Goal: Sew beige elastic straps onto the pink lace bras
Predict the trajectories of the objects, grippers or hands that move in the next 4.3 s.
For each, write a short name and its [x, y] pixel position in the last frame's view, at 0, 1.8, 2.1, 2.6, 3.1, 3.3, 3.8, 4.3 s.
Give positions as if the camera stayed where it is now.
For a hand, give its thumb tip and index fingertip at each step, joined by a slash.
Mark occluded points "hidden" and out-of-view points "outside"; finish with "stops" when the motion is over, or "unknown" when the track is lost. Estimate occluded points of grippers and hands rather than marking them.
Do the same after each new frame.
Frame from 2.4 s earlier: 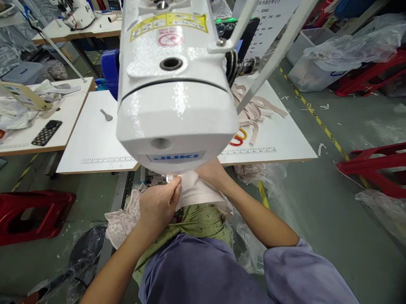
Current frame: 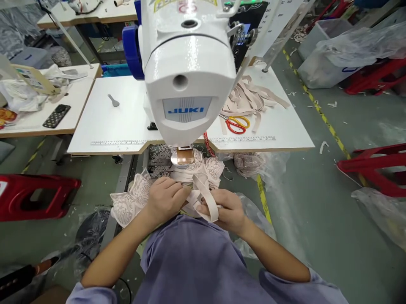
red and yellow scissors: [234, 124] [244, 116] [235, 120] stops
pink lace bra: [190, 196] [216, 203] [205, 208] [199, 208] [190, 207] [188, 207] [196, 204] [192, 184]
beige elastic strap: hidden hidden hidden [239, 101] [209, 172] [226, 184] [197, 187] [192, 155]
left hand: [189, 192]/[188, 192] [211, 193]/[202, 200] [204, 190]/[193, 198] [194, 185]/[185, 194] [187, 185]/[181, 196] [184, 183]/[176, 196] [194, 193]/[190, 196] [180, 172]/[188, 166]
right hand: [203, 210]/[198, 209] [238, 123]/[242, 119] [241, 110]/[241, 103] [245, 88]/[241, 91] [213, 169]/[208, 167] [220, 172]/[218, 183] [194, 181]/[189, 185] [199, 143]/[198, 145]

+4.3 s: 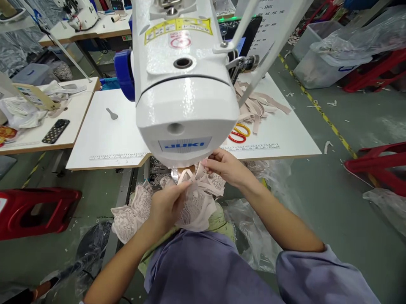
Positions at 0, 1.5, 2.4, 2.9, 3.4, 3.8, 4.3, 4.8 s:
pink lace bra: [195, 205] [192, 201] [196, 192] [199, 194] [197, 192] [202, 190] [203, 189] [206, 190]
left hand: [183, 192]/[190, 184] [183, 178]/[189, 174] [178, 184]/[182, 177] [180, 185]/[185, 179] [176, 188]/[176, 174] [197, 191]/[191, 170] [193, 189]/[191, 170] [189, 188]/[188, 170]
right hand: [201, 161]/[200, 161] [184, 152]/[194, 155] [186, 151]/[185, 149] [187, 151]/[186, 150] [190, 151]/[187, 152] [190, 152]/[188, 152] [190, 151]/[188, 150] [191, 149]/[187, 146]

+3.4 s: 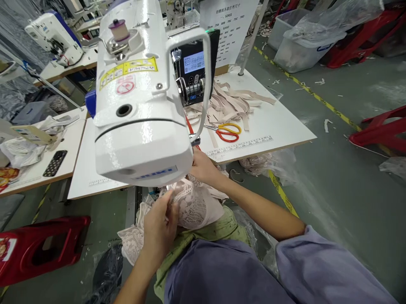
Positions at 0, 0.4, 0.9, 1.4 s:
pink lace bra: [195, 205] [199, 202] [200, 201] [204, 202]
left hand: [173, 204]/[172, 190] [196, 204]/[185, 184] [192, 202]/[186, 183] [188, 202]/[182, 184]

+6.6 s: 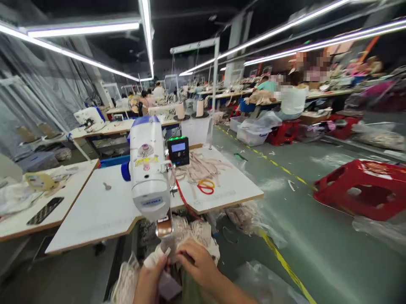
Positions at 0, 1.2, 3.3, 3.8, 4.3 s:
pink lace bra: [164, 266] [165, 255] [176, 250] [169, 251] [155, 233]
left hand: [168, 250]/[172, 257] [175, 259]/[178, 257] [184, 251]/[183, 257] [162, 248]/[167, 240] [167, 259]/[168, 235]

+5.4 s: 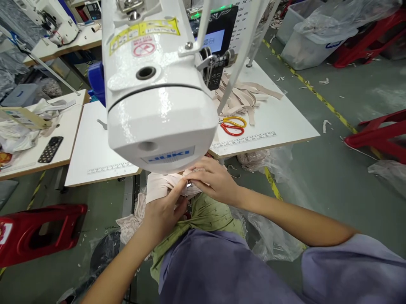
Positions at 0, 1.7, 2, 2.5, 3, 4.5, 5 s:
red and yellow scissors: [232, 126] [232, 126] [232, 126] [232, 126] [232, 126] [232, 126] [234, 135]
pink lace bra: [164, 187] [164, 190] [164, 188] [162, 186] [190, 205] [188, 205] [187, 208]
left hand: [183, 199]/[183, 179] [184, 194]/[177, 173] [184, 196]/[177, 174] [182, 195]/[169, 174] [217, 231]/[199, 198] [187, 199]/[185, 211] [182, 203]/[184, 212]
right hand: [194, 177]/[186, 177] [180, 153]/[175, 145] [182, 153]/[177, 144] [183, 152]/[182, 144] [204, 193]/[199, 191] [198, 194]/[194, 194] [236, 138]/[235, 132]

